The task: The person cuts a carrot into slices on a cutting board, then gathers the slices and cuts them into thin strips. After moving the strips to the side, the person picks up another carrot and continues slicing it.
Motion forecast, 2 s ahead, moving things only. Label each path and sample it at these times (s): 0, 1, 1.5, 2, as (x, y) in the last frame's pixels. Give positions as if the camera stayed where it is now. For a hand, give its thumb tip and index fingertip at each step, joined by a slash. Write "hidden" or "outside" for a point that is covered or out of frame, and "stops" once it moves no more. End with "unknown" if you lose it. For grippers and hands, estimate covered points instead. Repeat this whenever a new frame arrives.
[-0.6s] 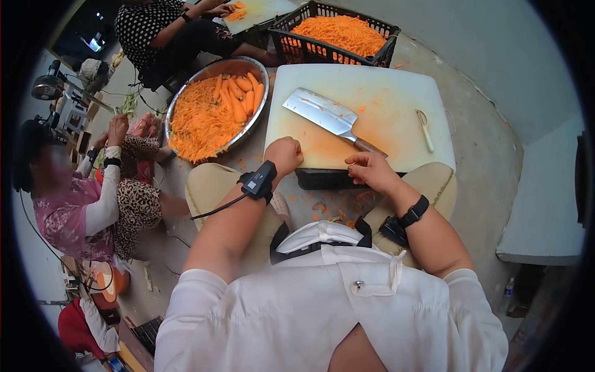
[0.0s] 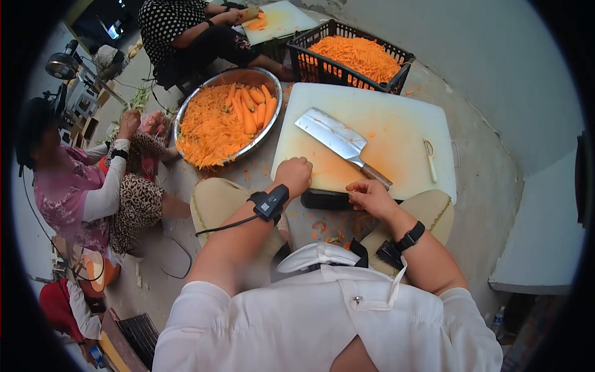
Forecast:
left hand: (306, 174)/(305, 174) (328, 171)/(327, 167) (320, 157)/(322, 152) (329, 169)/(332, 163)
right hand: (349, 196)/(346, 193) (346, 201)/(344, 204) (364, 123)/(365, 115) (369, 180)/(369, 168)

